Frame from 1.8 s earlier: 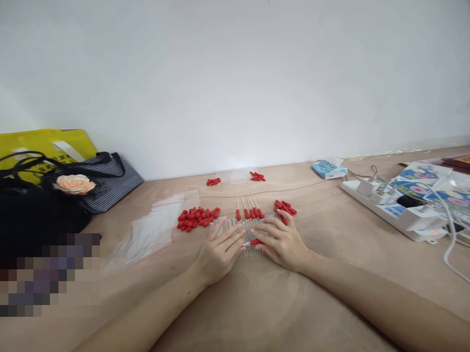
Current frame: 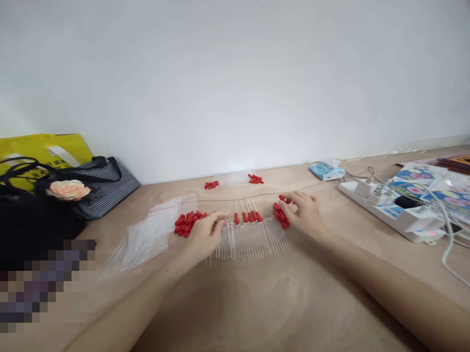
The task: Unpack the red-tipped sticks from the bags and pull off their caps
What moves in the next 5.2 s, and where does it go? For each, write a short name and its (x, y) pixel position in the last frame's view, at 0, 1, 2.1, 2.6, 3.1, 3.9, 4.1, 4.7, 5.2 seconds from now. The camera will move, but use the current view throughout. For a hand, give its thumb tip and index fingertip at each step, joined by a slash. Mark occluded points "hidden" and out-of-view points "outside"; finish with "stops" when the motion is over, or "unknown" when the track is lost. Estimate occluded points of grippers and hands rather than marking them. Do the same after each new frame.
clear dropper tube: (222, 215) (237, 229) hidden hidden hidden hidden hidden hidden hidden
clear dropper tube: (253, 205) (253, 205) (241, 224) (243, 250) (242, 251) (242, 253) (228, 245) (234, 220) (244, 238)
red rubber cap: (259, 217) (259, 217) (269, 224) (257, 250) (254, 250) (254, 253) (264, 242) (281, 189) (290, 196)
left hand: (222, 222)/(228, 219) (236, 227)/(236, 228) (216, 231)/(219, 223) (242, 251)/(245, 251) (240, 251)/(247, 250) (237, 252)/(245, 252) (226, 246)/(234, 245) (237, 221)/(240, 228) (241, 232)/(242, 234)
right hand: (282, 202)/(279, 200) (280, 193)/(282, 199) (265, 224)/(266, 227) (253, 252)/(252, 250) (252, 252)/(252, 246) (256, 254)/(254, 253) (263, 243)/(260, 243) (280, 190)/(283, 193) (282, 199)/(288, 205)

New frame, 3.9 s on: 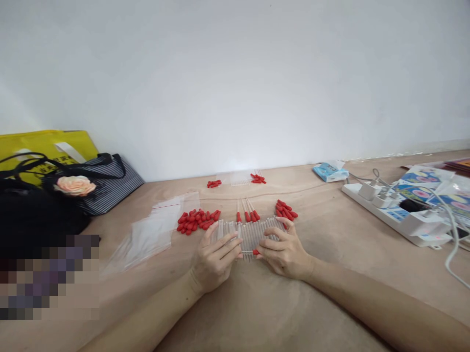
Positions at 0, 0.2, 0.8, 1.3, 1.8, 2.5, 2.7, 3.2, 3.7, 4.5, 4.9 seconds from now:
clear dropper tube: (245, 252) (231, 244) (237, 219) (246, 237) (231, 228) hidden hidden hidden hidden hidden hidden
red rubber cap: (256, 252) (266, 241) (284, 189) (292, 197) (290, 192) hidden hidden hidden hidden hidden hidden
clear dropper tube: (250, 205) (250, 205) (250, 205) (250, 205) (250, 205) (251, 205) (251, 198) (242, 244) (242, 249) stops
red rubber cap: (257, 216) (257, 216) (257, 216) (257, 216) (257, 216) (254, 217) (266, 207) (262, 242) (255, 248) stops
left hand: (239, 251)/(248, 252) (229, 244)/(236, 244) (239, 220)/(242, 227) (243, 231)/(244, 234) (232, 227)/(232, 227) (222, 258)/(221, 226) (221, 251)/(218, 223) (240, 249)/(242, 228) (247, 249)/(249, 246) (243, 250)/(249, 248) (243, 251)/(248, 248)
right hand: (258, 253)/(256, 253) (266, 243)/(262, 243) (283, 191)/(286, 194) (284, 199)/(290, 205) (285, 193)/(287, 197) (255, 214)/(258, 216) (257, 206)/(260, 210) (261, 243)/(264, 244) (256, 249)/(253, 241) (261, 250)/(255, 253) (260, 251)/(255, 254)

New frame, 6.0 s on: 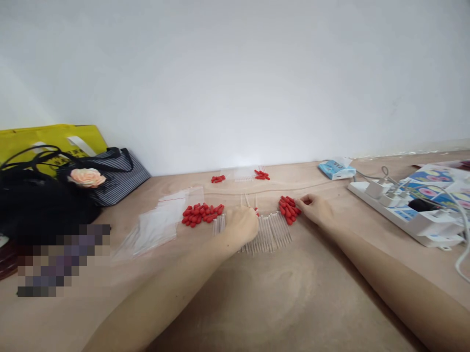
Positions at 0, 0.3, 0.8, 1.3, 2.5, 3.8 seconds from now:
clear dropper tube: (250, 226) (254, 230) (257, 235) hidden hidden hidden
clear dropper tube: (256, 200) (256, 200) (256, 200) (256, 200) hidden (247, 238)
red rubber cap: (257, 211) (257, 211) (257, 211) (257, 211) hidden (258, 238)
left hand: (255, 218)/(249, 224) (255, 221)/(253, 223) (255, 234)/(251, 231) (260, 254)/(266, 246) (249, 240)/(254, 231) (247, 239)/(250, 238)
right hand: (296, 201)/(299, 205) (295, 201)/(297, 207) (295, 201)/(296, 206) (287, 197)/(287, 200) unknown

